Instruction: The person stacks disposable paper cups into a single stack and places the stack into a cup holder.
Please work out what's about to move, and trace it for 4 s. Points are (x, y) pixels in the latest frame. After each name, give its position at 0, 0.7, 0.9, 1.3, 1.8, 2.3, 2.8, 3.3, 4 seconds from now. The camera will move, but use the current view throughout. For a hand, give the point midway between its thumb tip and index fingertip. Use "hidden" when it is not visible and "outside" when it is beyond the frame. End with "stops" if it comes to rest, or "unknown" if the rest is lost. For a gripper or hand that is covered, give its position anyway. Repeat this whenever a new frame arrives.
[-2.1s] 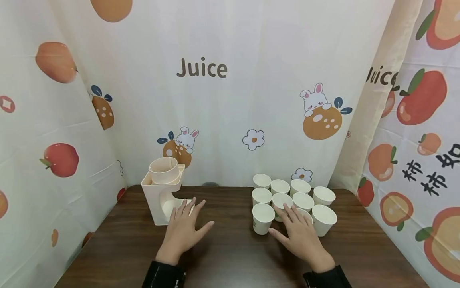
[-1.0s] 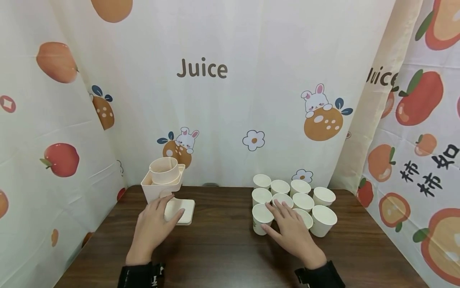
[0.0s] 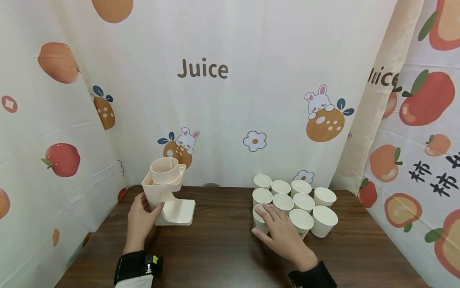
cream plastic cup holder: (164, 193) (168, 196) (170, 197) (177, 203) (183, 207) stops
left hand: (152, 199) (156, 201) (159, 202) (167, 208) (174, 212) (177, 214) (170, 216) (178, 232) (206, 239)
right hand: (255, 221) (247, 228) unknown

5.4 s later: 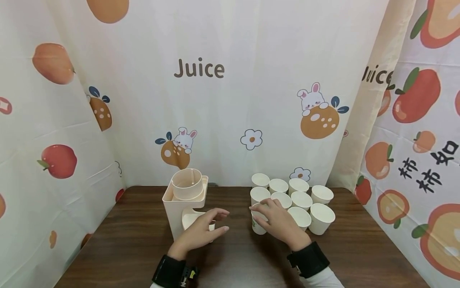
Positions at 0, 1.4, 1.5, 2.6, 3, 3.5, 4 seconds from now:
white paper cup: (259, 219) (256, 231) (255, 232) (248, 233) stops
left hand: (228, 223) (253, 228) (254, 229) (254, 233) stops
right hand: (253, 215) (247, 230) (247, 230) (245, 228) (262, 220) (281, 213) (289, 213)

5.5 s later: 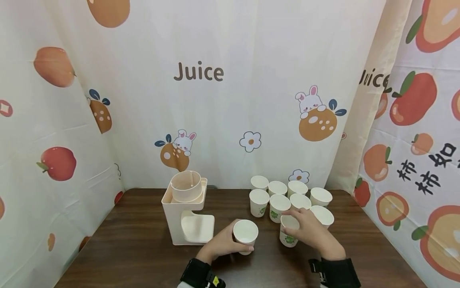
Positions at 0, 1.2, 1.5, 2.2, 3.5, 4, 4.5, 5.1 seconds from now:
white paper cup: (290, 231) (269, 217) (261, 217) (249, 224) (245, 231) stops
right hand: (283, 223) (265, 213) (255, 216) (241, 227) (236, 236) (236, 236) (240, 232) (263, 216)

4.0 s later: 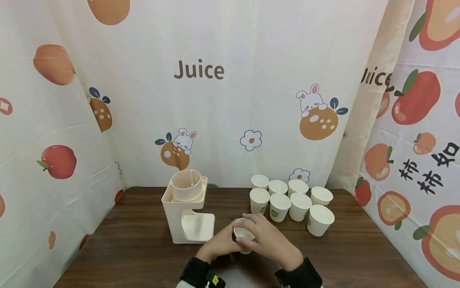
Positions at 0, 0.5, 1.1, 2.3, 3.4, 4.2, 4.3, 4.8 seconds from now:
white paper cup: (320, 220) (320, 220) (320, 220) (317, 221) (316, 221) (313, 215) (311, 213) (303, 211)
right hand: (236, 235) (240, 231) (264, 215) (312, 208) (313, 210) (310, 205) (308, 204) (301, 202)

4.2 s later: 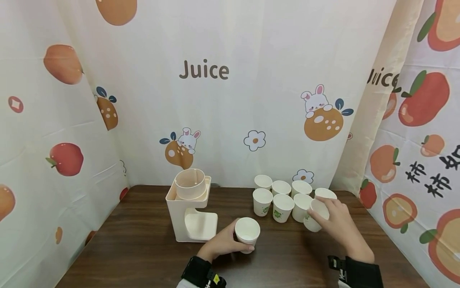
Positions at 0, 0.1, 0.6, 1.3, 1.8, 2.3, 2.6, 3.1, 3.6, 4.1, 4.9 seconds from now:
white paper cup: (316, 216) (314, 214) (306, 212) (295, 209) (278, 212) (265, 214) (256, 217) (249, 221) (246, 226) stops
right hand: (314, 206) (312, 205) (304, 203) (292, 203) (275, 206) (261, 208) (251, 213) (242, 220) (238, 226) stops

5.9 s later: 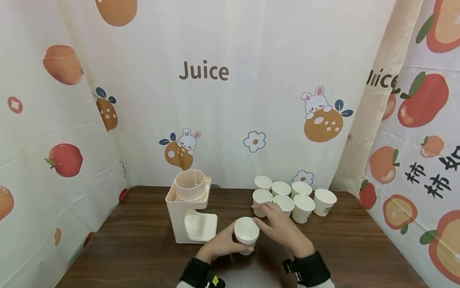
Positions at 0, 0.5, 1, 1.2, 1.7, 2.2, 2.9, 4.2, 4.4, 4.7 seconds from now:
white paper cup: (262, 199) (262, 199) (262, 199) (259, 204) (258, 204) (258, 206) (257, 209) (260, 203) stops
right hand: (253, 216) (259, 207) (258, 196) (256, 195) (254, 197) (253, 200) (253, 203) (256, 198) stops

